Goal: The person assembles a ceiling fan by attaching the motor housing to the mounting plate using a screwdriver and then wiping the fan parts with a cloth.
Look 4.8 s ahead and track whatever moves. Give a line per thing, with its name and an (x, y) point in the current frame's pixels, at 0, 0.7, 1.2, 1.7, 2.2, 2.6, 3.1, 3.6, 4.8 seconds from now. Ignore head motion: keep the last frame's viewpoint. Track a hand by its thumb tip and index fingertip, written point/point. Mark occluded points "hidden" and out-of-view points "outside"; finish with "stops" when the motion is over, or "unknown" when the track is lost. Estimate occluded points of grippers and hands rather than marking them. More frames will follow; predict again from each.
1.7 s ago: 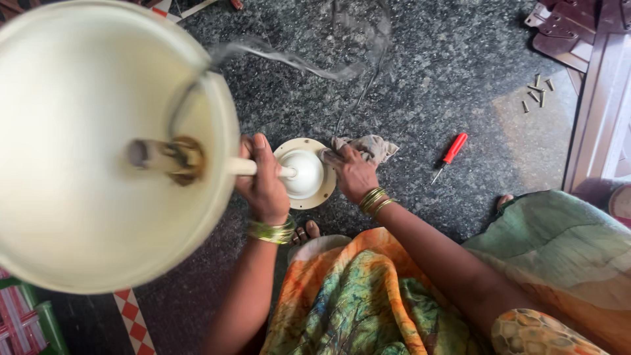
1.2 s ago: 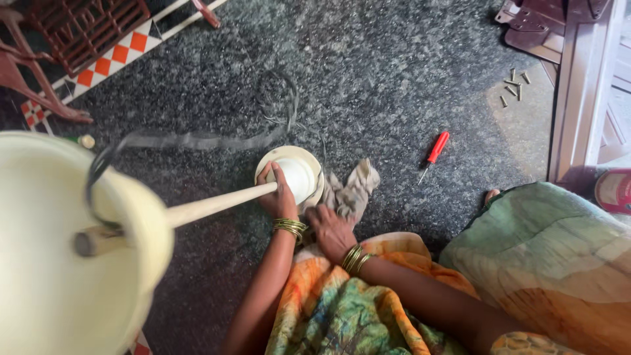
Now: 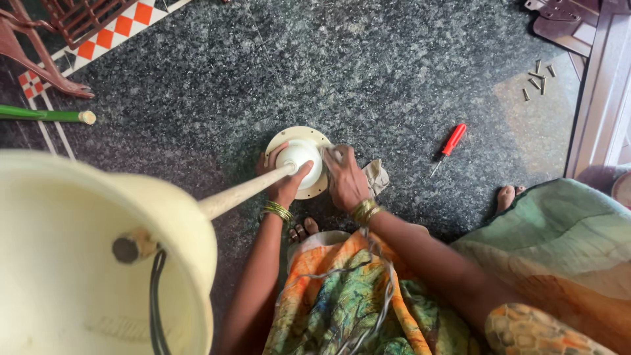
cream ceiling fan motor with downrod and canopies: (237, 194) (225, 147) (235, 147) (220, 152) (235, 152) (235, 158) (218, 156) (214, 153) (211, 160)
grey-beige wiping cloth: (372, 177) (358, 158) (360, 177) (347, 153) (363, 147) (356, 160) (361, 158) (336, 151) (358, 175)
left hand: (310, 165)/(286, 147) (302, 160)/(281, 139) (304, 163)/(284, 137) (302, 164)/(245, 137) (307, 158)/(257, 160) (303, 160)/(253, 156) (306, 164)/(264, 152) (307, 175)/(270, 146) (310, 150)/(268, 142)
right hand: (335, 173)/(323, 148) (316, 160)/(305, 136) (317, 195)/(311, 178) (354, 159)/(352, 141) (324, 157)/(308, 135) (325, 188)/(314, 164) (331, 180)/(318, 159) (303, 138)/(286, 134) (314, 214)/(309, 200)

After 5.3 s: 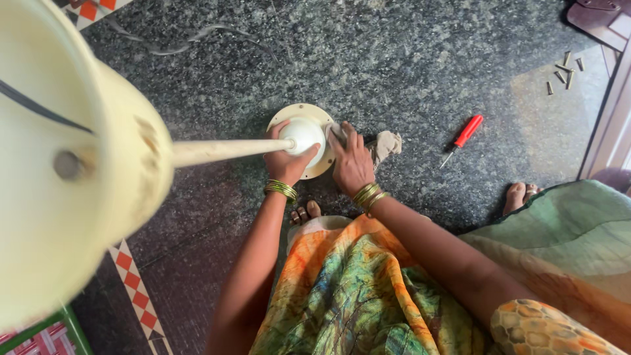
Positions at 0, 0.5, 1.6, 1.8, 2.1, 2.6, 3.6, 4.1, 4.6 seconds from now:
cream ceiling fan motor with downrod and canopies: (222, 150) (226, 138) (221, 152) (228, 146) (231, 144) (228, 165) (209, 150) (214, 148) (247, 140)
grey-beige wiping cloth: (380, 147) (350, 151) (388, 145) (362, 163) (380, 141) (384, 147) (388, 149) (382, 174) (388, 171)
left hand: (317, 148)/(290, 123) (317, 148)/(292, 120) (317, 149)/(294, 121) (318, 151)/(297, 122) (320, 153)/(298, 120) (311, 144)/(292, 125) (148, 137)/(120, 111) (163, 171)/(97, 116) (246, 208)/(231, 141)
right hand: (343, 158)/(331, 130) (323, 121)/(303, 108) (352, 152)/(336, 136) (332, 129)/(317, 118) (317, 121)/(306, 112) (333, 143)/(323, 124) (330, 132)/(336, 117) (322, 164)/(340, 158) (339, 164)/(351, 148)

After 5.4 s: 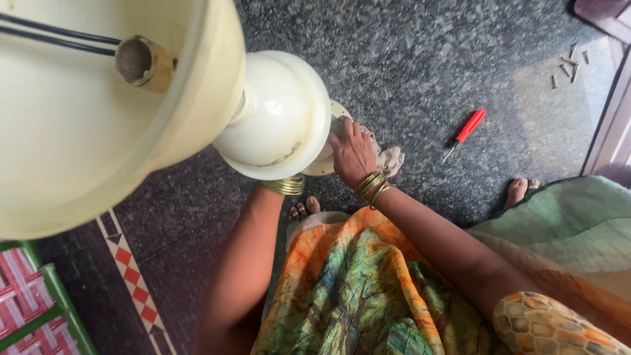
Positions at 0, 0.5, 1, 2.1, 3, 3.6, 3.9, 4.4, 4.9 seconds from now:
cream ceiling fan motor with downrod and canopies: (266, 113) (276, 87) (223, 118) (280, 71) (250, 76) (220, 107) (231, 105) (230, 113) (221, 141)
grey-beige wiping cloth: (385, 158) (369, 162) (350, 120) (361, 110) (333, 138) (320, 163) (318, 164) (319, 165) (332, 165)
left hand: (317, 129)/(307, 108) (294, 103)/(293, 98) (243, 123)/(236, 115) (285, 92)/(286, 89) (264, 92)/(261, 92) (242, 117)/(246, 119) (258, 129)/(256, 123) (257, 129)/(252, 122) (239, 141)/(231, 128)
right hand: (342, 148)/(329, 133) (323, 156)/(306, 140) (275, 112)/(270, 116) (315, 110)/(317, 104) (289, 146)/(278, 130) (280, 177)/(273, 174) (276, 175)/(267, 162) (262, 177)/(269, 147) (281, 156)/(290, 141)

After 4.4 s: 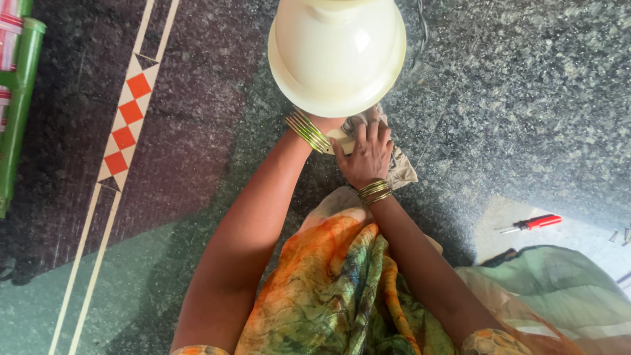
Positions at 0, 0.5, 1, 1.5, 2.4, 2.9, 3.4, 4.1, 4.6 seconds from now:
cream ceiling fan motor with downrod and canopies: (337, 57) (319, 83) (299, 52) (280, 37) (296, 50) (314, 84) (320, 104) (320, 101) (317, 64)
grey-beige wiping cloth: (396, 165) (402, 169) (380, 172) (402, 159) (400, 153) (373, 155) (371, 157) (379, 158) (395, 156)
left hand: (352, 91)/(352, 81) (336, 94)/(338, 77) (324, 91)/(326, 81) (322, 66)/(320, 60) (330, 88)/(332, 78) (347, 101)/(344, 77) (339, 106)/(337, 83) (347, 104)/(348, 84) (340, 97)/(341, 88)
right hand: (332, 142)/(356, 118) (358, 131)/(373, 122) (334, 166)/(341, 102) (328, 158)/(350, 110) (342, 119)/(348, 100) (358, 113)/(362, 113) (364, 92)/(364, 83) (348, 114)/(354, 97) (341, 120)/(351, 114)

